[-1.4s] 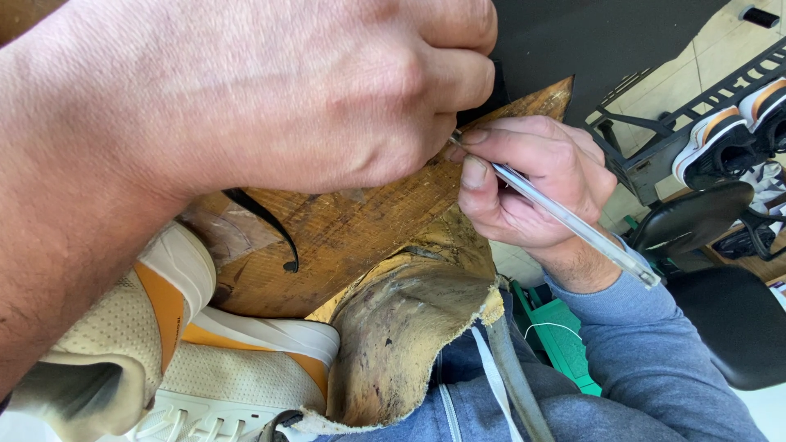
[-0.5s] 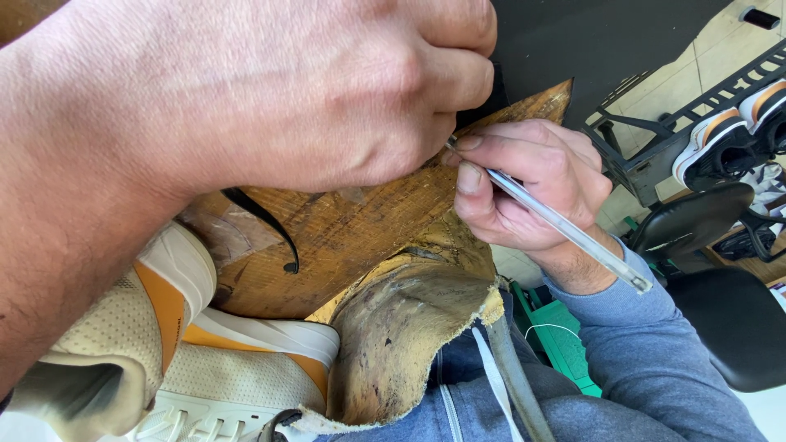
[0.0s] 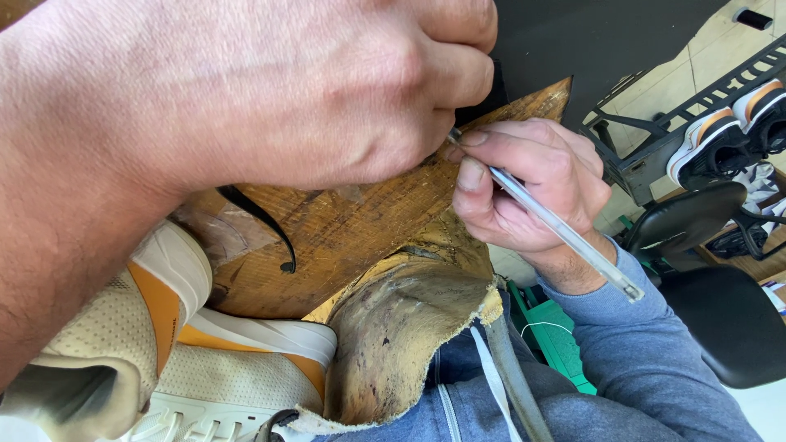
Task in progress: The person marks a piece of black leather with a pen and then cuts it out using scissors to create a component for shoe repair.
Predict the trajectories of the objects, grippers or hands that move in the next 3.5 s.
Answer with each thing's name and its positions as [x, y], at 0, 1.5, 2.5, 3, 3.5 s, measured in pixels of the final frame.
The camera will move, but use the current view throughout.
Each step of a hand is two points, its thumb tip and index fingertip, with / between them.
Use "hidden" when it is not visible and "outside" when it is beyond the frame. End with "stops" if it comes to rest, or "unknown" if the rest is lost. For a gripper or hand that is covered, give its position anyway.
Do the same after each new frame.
clear ballpoint pen with blue tip: [547, 216] [571, 203] [564, 175] stops
left hand: [413, 102]/[366, 106] [185, 28]/[170, 34] unknown
right hand: [468, 167]/[480, 133] [498, 145]/[512, 119] [555, 131]/[533, 114] [555, 130]/[527, 114] [544, 148]/[525, 116]

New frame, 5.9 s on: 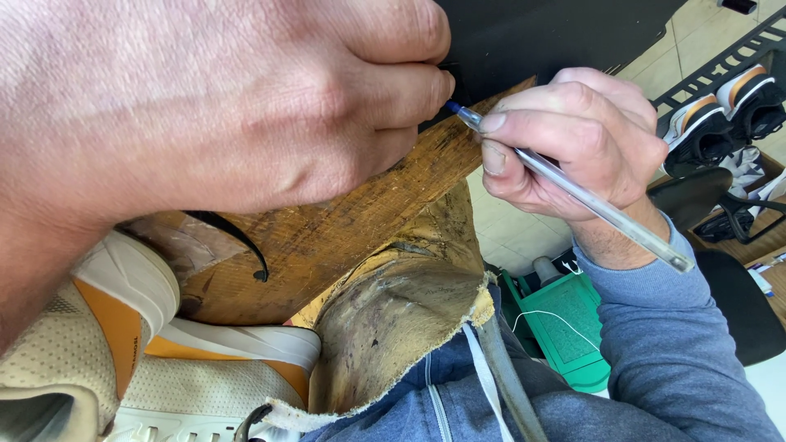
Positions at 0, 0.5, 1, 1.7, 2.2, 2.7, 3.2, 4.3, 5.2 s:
clear ballpoint pen with blue tip: [570, 187] [574, 190] [574, 191] [587, 194] [599, 181] [553, 169] [511, 175] [522, 155] [602, 107]
small curved black template piece: [451, 78] [451, 78] [451, 78] [451, 78] [451, 78] [451, 78] [437, 81] [482, 205] [436, 239]
right hand: [490, 143]/[496, 121] [501, 142]/[507, 119] [501, 146]/[509, 120] [515, 148]/[520, 125] [518, 130]/[522, 114] [532, 149]/[503, 141] [497, 149]/[463, 139] [543, 163]/[486, 140] [595, 112]/[581, 81]

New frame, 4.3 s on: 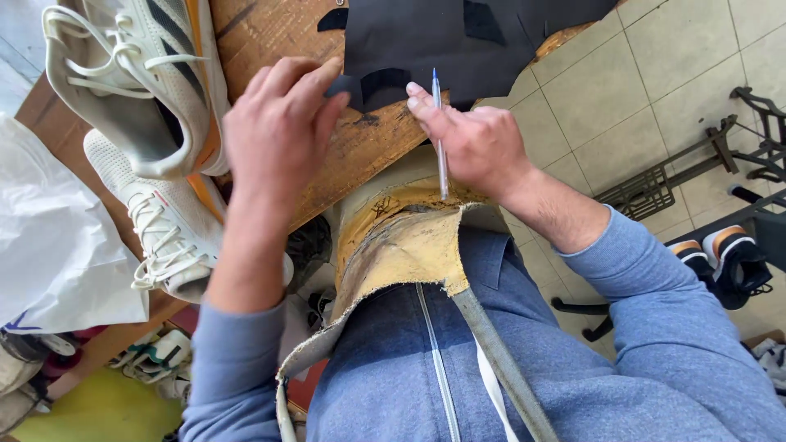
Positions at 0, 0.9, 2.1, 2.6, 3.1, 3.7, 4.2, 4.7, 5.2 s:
clear ballpoint pen with blue tip: [440, 133] [473, 108] [569, 124] outside outside outside outside outside hidden
small curved black template piece: [381, 81] [381, 151] [310, 111] [328, 15] [327, 60] [308, 39] stops
scissors with black and red handles: hidden hidden hidden hidden hidden hidden outside outside [615, 34]
left hand: [347, 91]/[336, 66] [365, 151]/[364, 158] [295, 135]/[289, 118] [304, 38]/[299, 22] [313, 78]/[307, 55] [286, 64]/[255, 24] [349, 116]/[331, 93] [354, 121]/[338, 98] [630, 130]/[600, 72]
right hand: [439, 123]/[409, 98] [460, 99]/[442, 74] [525, 154]/[533, 148] outside outside outside outside unknown

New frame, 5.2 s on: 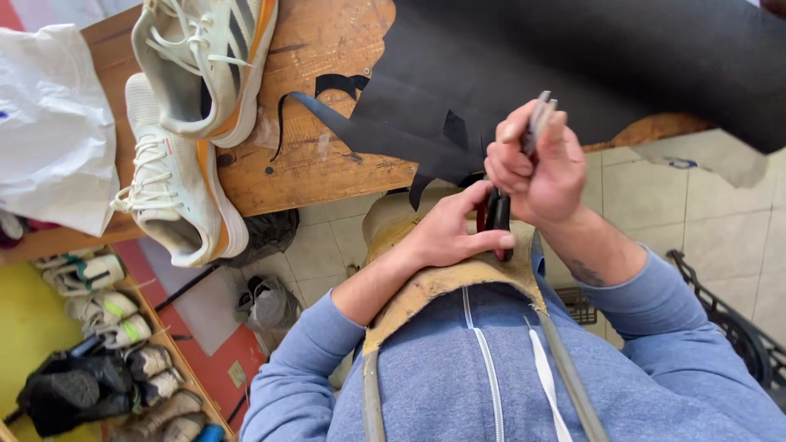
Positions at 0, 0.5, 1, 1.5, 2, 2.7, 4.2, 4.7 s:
large black leather sheet: [540, 68] [540, 68] [540, 68] [540, 68] [426, 131] [426, 134] [419, 160] [420, 164]
scissors with black and red handles: [513, 178] [418, 206] [425, 223] [394, 236] [389, 222] [392, 226] [391, 200] [392, 196]
left hand: [512, 241]/[510, 196] [408, 243]/[421, 216] [372, 206]/[379, 189] [366, 145]/[363, 144] [370, 143]/[362, 147] [369, 140]/[363, 141] [382, 144]/[383, 158] [385, 144]/[385, 159]
right hand: [563, 117]/[508, 135] [425, 257]/[423, 244] [388, 260]/[391, 260] [382, 273]/[381, 281] [380, 261]/[377, 270] [389, 264]/[382, 275] [380, 238]/[380, 241] [381, 234]/[379, 237]

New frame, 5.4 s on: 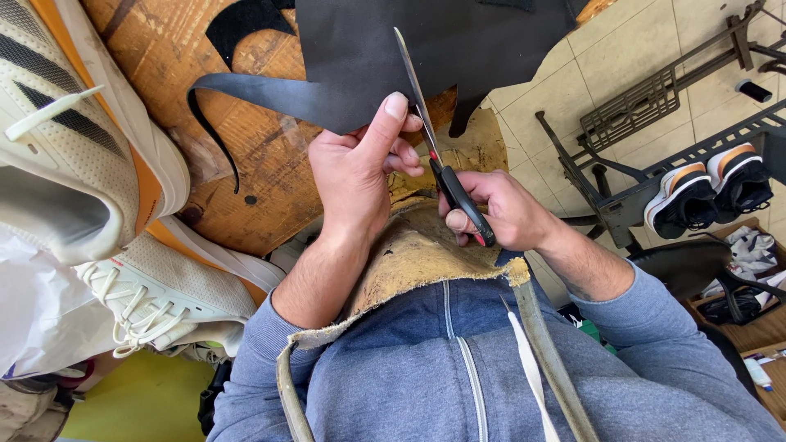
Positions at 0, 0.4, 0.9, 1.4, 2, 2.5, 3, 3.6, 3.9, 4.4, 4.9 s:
large black leather sheet: [424, 49] [427, 40] [428, 33] [429, 26] [430, 25] [431, 27] [426, 28] [428, 25] stops

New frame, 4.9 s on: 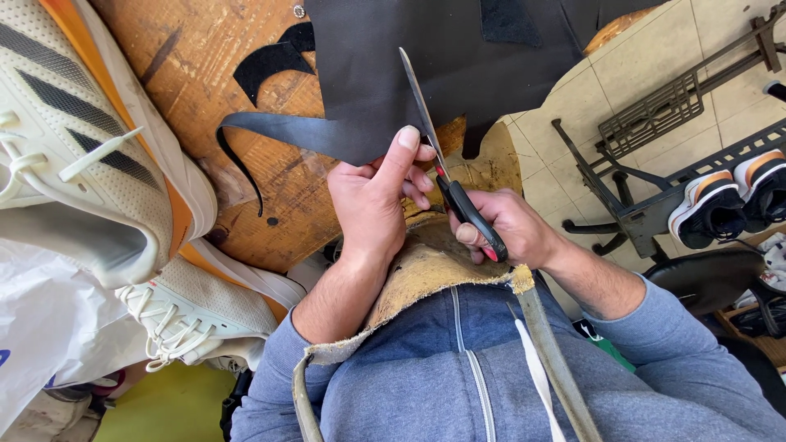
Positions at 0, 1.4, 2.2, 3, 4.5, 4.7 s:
right hand: [450, 236]/[462, 245] [446, 234]/[457, 241] [443, 230]/[453, 237] [442, 231]/[459, 239] [437, 227]/[456, 238] [434, 226]/[448, 232]

